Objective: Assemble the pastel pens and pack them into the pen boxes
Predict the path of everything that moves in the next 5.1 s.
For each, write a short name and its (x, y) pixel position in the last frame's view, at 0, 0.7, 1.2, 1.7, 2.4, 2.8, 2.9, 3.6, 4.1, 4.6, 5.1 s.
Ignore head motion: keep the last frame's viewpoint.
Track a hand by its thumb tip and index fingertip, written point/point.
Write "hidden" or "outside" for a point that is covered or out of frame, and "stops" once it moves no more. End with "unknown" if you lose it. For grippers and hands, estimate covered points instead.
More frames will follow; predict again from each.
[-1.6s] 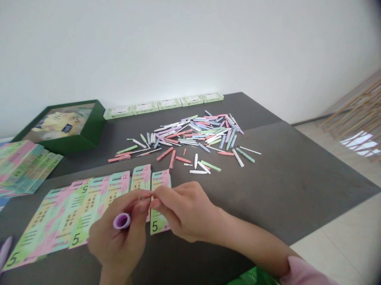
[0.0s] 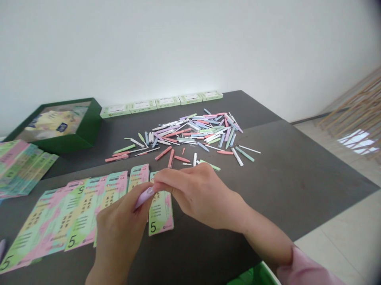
lilac pen barrel: (143, 196) (140, 194) (109, 181) (124, 181) (184, 190) (185, 193) (187, 192) (189, 183) (207, 168) (197, 173) (193, 175)
left hand: (149, 191)/(153, 187) (157, 186)/(152, 197) (72, 156)/(118, 171) (108, 169)/(134, 153) (186, 188)/(185, 181) (186, 191)/(189, 178) (188, 192)/(189, 177) (171, 202)/(162, 191) (162, 201)/(154, 189) (164, 188)/(165, 181) (159, 195)/(162, 191)
right hand: (164, 185)/(155, 190) (146, 188)/(145, 187) (196, 129)/(173, 140) (150, 206)/(152, 182) (189, 195)/(184, 189) (189, 197)/(184, 190) (189, 196)/(184, 189) (187, 189)/(186, 187) (202, 167)/(197, 171) (190, 180)/(195, 181) (187, 180)/(188, 180)

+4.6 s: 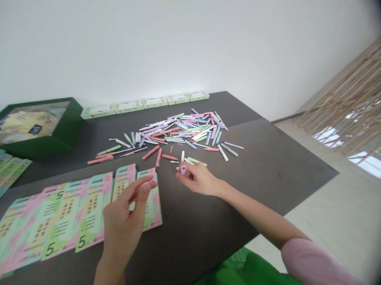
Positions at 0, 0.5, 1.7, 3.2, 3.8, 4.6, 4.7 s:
lilac pen barrel: (183, 169) (180, 172) (163, 162) (153, 176) (153, 172) (151, 148) (164, 143)
left hand: (149, 184)/(151, 179) (145, 192)/(149, 189) (158, 163)/(153, 159) (141, 165)/(157, 150) (141, 166)/(152, 152) (122, 169)/(134, 158) (119, 174)/(131, 164)
right hand: (177, 176)/(182, 177) (175, 177)/(176, 177) (167, 164)/(170, 157) (152, 180)/(149, 180) (157, 171)/(159, 174) (172, 139)/(171, 152) (182, 136)/(179, 148)

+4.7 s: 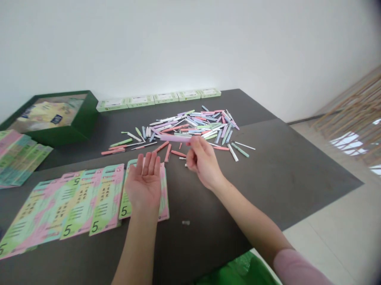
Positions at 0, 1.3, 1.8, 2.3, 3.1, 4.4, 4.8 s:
lilac pen barrel: (176, 139) (157, 183) (146, 210) (164, 210) (175, 219) (165, 170) (174, 169)
small metal spring: (186, 222) hidden (224, 210) (222, 200) hidden hidden hidden
left hand: (130, 166)/(141, 157) (173, 176)/(172, 166) (156, 211)/(154, 208) (167, 211)/(173, 210) (179, 228)/(179, 213) (168, 173)/(166, 174) (172, 173)/(169, 172)
right hand: (195, 132)/(191, 144) (175, 189)/(176, 193) (219, 217)/(224, 204) (224, 202)/(225, 204) (199, 211)/(203, 228) (205, 154)/(198, 168) (212, 168)/(212, 176)

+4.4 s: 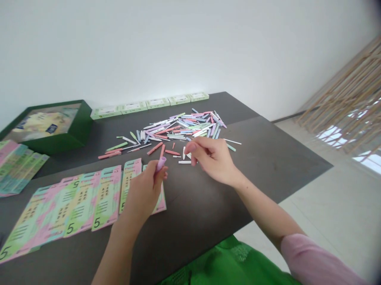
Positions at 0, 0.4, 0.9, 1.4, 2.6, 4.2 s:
lilac pen barrel: (160, 165) (169, 167) (170, 168) (171, 167) (168, 171) (150, 171)
left hand: (163, 167)/(161, 169) (167, 170)/(164, 170) (171, 174)/(166, 169) (168, 168)/(168, 168) (167, 172)/(163, 173) (148, 176)/(143, 183)
right hand: (189, 143)/(186, 158) (202, 162)/(203, 170) (203, 168)/(200, 171) (202, 170)/(200, 173) (177, 173)/(175, 173) (186, 168)/(185, 166)

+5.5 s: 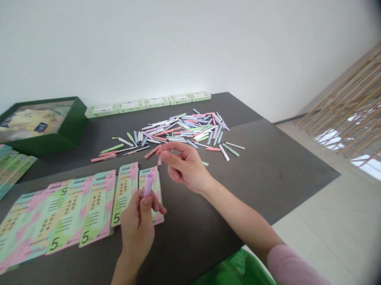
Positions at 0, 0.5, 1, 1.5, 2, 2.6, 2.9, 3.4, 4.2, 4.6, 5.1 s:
lilac pen barrel: (148, 187) (144, 186) (149, 187) (140, 184) (103, 182) (138, 176) (177, 166) (183, 160) (173, 180) (161, 179) (161, 173)
small metal spring: (160, 162) (151, 171) hidden hidden hidden hidden hidden hidden hidden hidden hidden
left hand: (148, 193)/(154, 209) (146, 193)/(152, 209) (149, 193)/(155, 206) (142, 192)/(150, 207) (107, 184)/(125, 190) (157, 186)/(160, 194) (159, 191)/(148, 174) (143, 196)/(134, 180) (166, 192)/(168, 198) (155, 184)/(150, 187) (158, 173)/(155, 175)
right hand: (159, 151)/(154, 156) (152, 164)/(150, 168) (152, 167)/(149, 172) (140, 179)/(132, 173) (163, 148)/(145, 143) (119, 188)/(139, 180) (169, 169)/(170, 168) (180, 153)/(181, 158) (164, 186)/(168, 185) (194, 177)/(192, 174) (196, 183)/(194, 179)

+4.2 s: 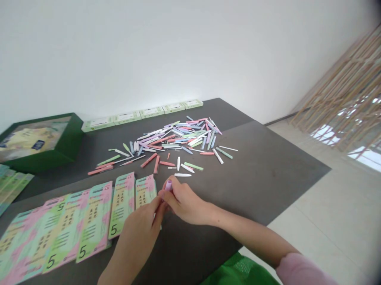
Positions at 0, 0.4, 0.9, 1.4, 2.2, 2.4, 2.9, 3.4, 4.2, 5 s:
lilac pen barrel: (168, 188) (157, 188) (157, 182) (164, 174) (160, 177) (161, 175) (163, 171) (166, 172) (153, 178) (148, 200)
left hand: (161, 200)/(164, 207) (151, 194)/(147, 197) (154, 182)/(151, 185) (159, 174)/(158, 175) (161, 176)/(159, 177) (157, 174)/(158, 174) (153, 177)/(149, 159) (153, 166)/(152, 172) (166, 186)/(165, 191) (154, 207)/(157, 203)
right hand: (158, 195)/(163, 193) (189, 183)/(187, 181) (191, 189)/(190, 185) (170, 183)/(170, 168) (163, 184)/(165, 179) (157, 180)/(162, 173) (165, 174)/(165, 171) (173, 173)/(168, 169) (177, 171)/(168, 159) (175, 158)/(174, 152)

